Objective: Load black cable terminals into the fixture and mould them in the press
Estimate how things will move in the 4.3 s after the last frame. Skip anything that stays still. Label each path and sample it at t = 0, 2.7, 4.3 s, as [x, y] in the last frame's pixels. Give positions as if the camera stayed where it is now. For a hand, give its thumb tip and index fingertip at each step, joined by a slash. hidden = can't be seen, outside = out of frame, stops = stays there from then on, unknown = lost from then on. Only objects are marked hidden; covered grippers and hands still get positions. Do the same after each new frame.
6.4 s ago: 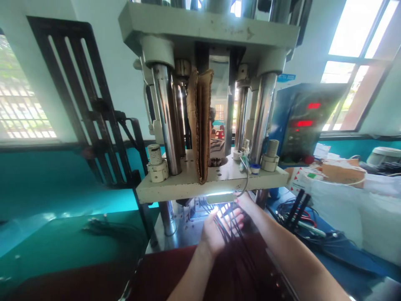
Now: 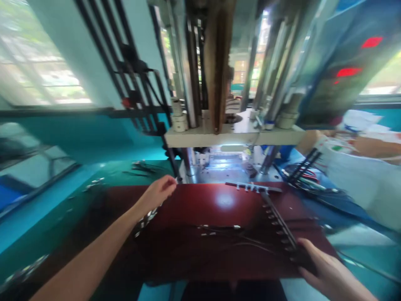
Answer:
bunch of black cables: [251, 238] [226, 190] [226, 187]
left hand: [178, 188]/[179, 189] [229, 164]/[232, 166] [228, 164]/[231, 160]
right hand: [307, 267]/[293, 248] [239, 162]/[236, 163] [236, 163]/[233, 162]

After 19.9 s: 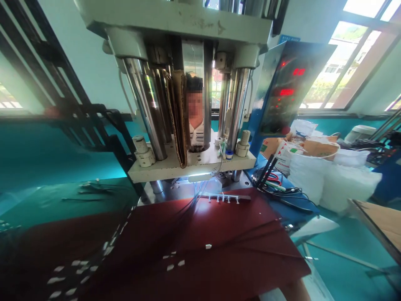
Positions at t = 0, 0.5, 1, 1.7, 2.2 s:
black fixture bar: [226, 196] [226, 196] [226, 196] [222, 206] [232, 209]
pale plastic moulding runner: [223, 199] [223, 199] [223, 199] [222, 208] [332, 258]

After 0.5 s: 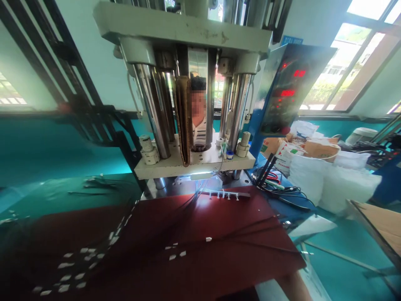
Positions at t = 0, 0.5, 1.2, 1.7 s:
black fixture bar: [226, 194] [226, 194] [222, 203] [232, 205]
pale plastic moulding runner: [224, 196] [224, 196] [222, 204] [328, 253]
right hand: [275, 265]/[270, 254] [238, 228]/[232, 218] [233, 202]/[232, 206] [350, 251]/[352, 242]

